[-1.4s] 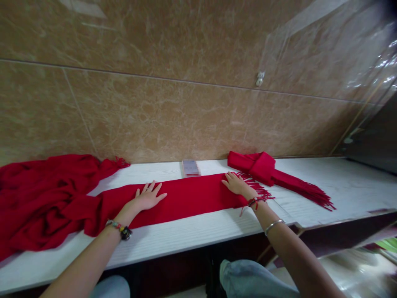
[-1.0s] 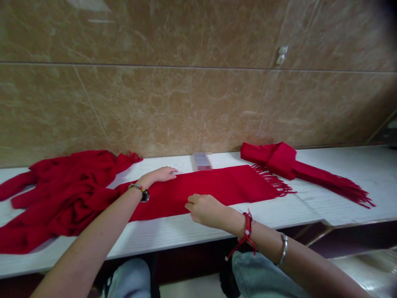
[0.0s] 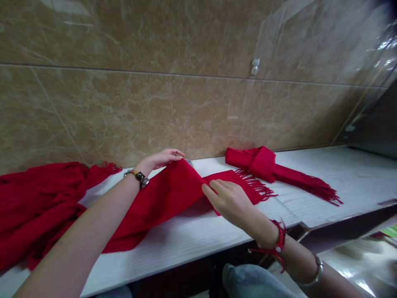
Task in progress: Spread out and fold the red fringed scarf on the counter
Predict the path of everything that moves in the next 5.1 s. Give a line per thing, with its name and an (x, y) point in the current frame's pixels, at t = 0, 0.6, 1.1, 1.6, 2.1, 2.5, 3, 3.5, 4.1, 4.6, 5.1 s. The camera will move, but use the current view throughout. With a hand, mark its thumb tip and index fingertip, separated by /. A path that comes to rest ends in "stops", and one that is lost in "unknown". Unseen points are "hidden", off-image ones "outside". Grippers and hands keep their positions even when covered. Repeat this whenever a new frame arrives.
red fringed scarf: (167, 195) (166, 202) (165, 197) (166, 203) (161, 204) (159, 204) (154, 203) (151, 211) stops
left hand: (183, 160)/(184, 157) (231, 162)/(234, 160) (232, 167)/(233, 164) (199, 212)/(206, 204) (195, 208)/(205, 205) (209, 207)/(210, 207) (222, 195)/(214, 181) (212, 207)/(206, 189) (212, 208)/(204, 190) (212, 207)/(205, 190) (200, 218)/(194, 198)
right hand: (209, 191)/(206, 196) (270, 183)/(262, 185) (267, 192)/(258, 192) (254, 199)/(244, 199) (257, 194)/(251, 196) (248, 186)/(242, 184) (226, 184)/(223, 175) (225, 186)/(224, 178) (217, 194)/(214, 184) (224, 187)/(220, 177) (222, 190)/(219, 180)

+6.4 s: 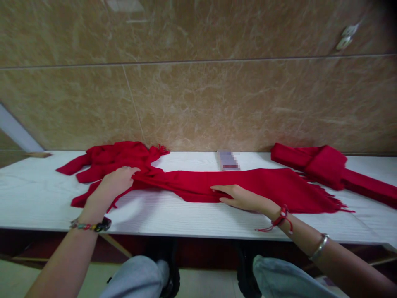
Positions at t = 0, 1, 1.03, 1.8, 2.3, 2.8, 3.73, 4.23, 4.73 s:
red fringed scarf: (198, 185) (205, 180) (205, 180) (205, 181) (206, 181) (210, 182) (205, 181) (201, 181) (203, 184)
right hand: (221, 199)/(210, 187) (221, 186)/(217, 185) (222, 186)/(218, 185) (224, 184)/(222, 187) (226, 182)/(222, 183) (225, 184)/(222, 184) (225, 192)/(227, 197) stops

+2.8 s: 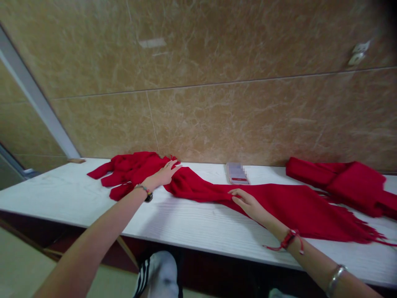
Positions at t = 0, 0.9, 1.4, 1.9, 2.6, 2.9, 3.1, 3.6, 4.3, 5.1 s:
red fringed scarf: (217, 194) (212, 193) (208, 192) (210, 196) (212, 200) (211, 203) (210, 204) (220, 201) (222, 203) (221, 206)
right hand: (232, 197)/(230, 197) (231, 206)/(234, 211) (231, 206)/(235, 213) (230, 208)/(232, 213) (229, 211)/(225, 214) (231, 210)/(220, 199) (235, 208)/(224, 194) (237, 217)/(228, 212) (243, 222)/(238, 227) (244, 226)/(240, 229)

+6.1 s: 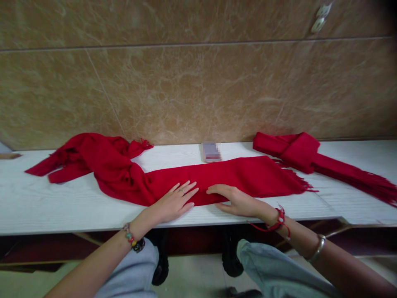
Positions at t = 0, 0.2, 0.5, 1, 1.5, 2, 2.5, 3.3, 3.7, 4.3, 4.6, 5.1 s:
red fringed scarf: (197, 182) (201, 182) (203, 183) (204, 183) (203, 183) (196, 185) (199, 184) (201, 182) (203, 180) (190, 185) (187, 186) (185, 187)
left hand: (193, 204)/(199, 190) (193, 204)/(199, 191) (192, 201)/(195, 201) (193, 202)/(195, 202) (194, 203)/(198, 192) (189, 190)/(184, 175) (195, 183)/(190, 171) (198, 184)/(191, 171) (205, 183)/(196, 170) (178, 187)/(178, 176) (180, 192)/(184, 180) (178, 195)/(186, 186)
right hand: (217, 204)/(206, 195) (222, 202)/(212, 196) (224, 200)/(218, 201) (225, 202)/(219, 203) (222, 212)/(209, 198) (202, 192)/(199, 176) (202, 183)/(204, 169) (250, 168)/(245, 160) (254, 166)/(249, 163) (200, 194)/(195, 180) (192, 190)/(190, 175) (191, 191)/(189, 177)

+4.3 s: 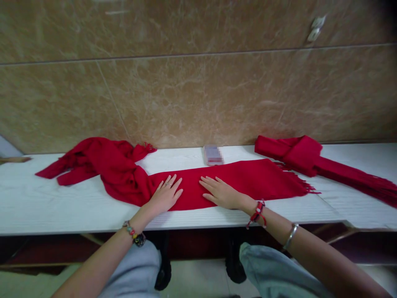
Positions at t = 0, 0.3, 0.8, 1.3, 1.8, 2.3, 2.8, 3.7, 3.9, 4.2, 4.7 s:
red fringed scarf: (192, 188) (190, 189) (188, 190) (190, 189) (183, 191) (172, 190) (167, 193) (170, 192) stops
left hand: (181, 190)/(181, 179) (183, 195)/(187, 183) (181, 197)/(189, 189) (172, 199)/(177, 188) (146, 180)/(148, 173) (93, 165)/(85, 157) (67, 168)/(57, 159) (146, 184)/(152, 184) (148, 177)/(152, 174) (143, 174)/(151, 172) (163, 204)/(162, 193)
right hand: (203, 197)/(198, 184) (195, 193)/(192, 178) (194, 194)/(191, 180) (205, 191)/(201, 178) (191, 200)/(189, 184) (170, 200)/(170, 185) (171, 200)/(167, 186) (173, 195)/(169, 186) (175, 199)/(169, 182) (182, 185)/(173, 179) (182, 201)/(173, 189)

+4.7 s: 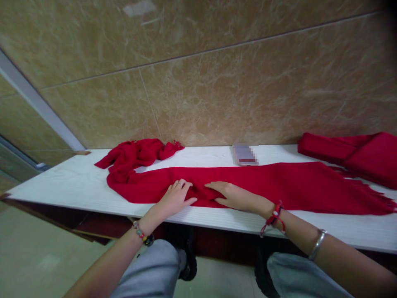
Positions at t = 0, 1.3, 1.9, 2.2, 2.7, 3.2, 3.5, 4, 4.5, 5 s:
red fringed scarf: (202, 185) (215, 185) (217, 179) (215, 178) (215, 178) (226, 175) (239, 173) (245, 180) (239, 183) (238, 185)
left hand: (195, 199)/(193, 188) (195, 202)/(206, 195) (176, 184)/(186, 180) (179, 183)/(184, 180) (181, 188)/(187, 186) (162, 155)/(169, 152) (159, 154)/(168, 154) (145, 188)/(150, 192) (193, 196)/(200, 197) (181, 199)/(181, 204)
right hand: (214, 198)/(205, 186) (242, 201)/(223, 194) (241, 191)/(231, 187) (242, 187)/(233, 177) (229, 188)/(225, 189) (232, 181)/(228, 181) (236, 182)/(233, 184) (234, 202)/(227, 203) (245, 196)/(237, 182) (246, 196)/(238, 183)

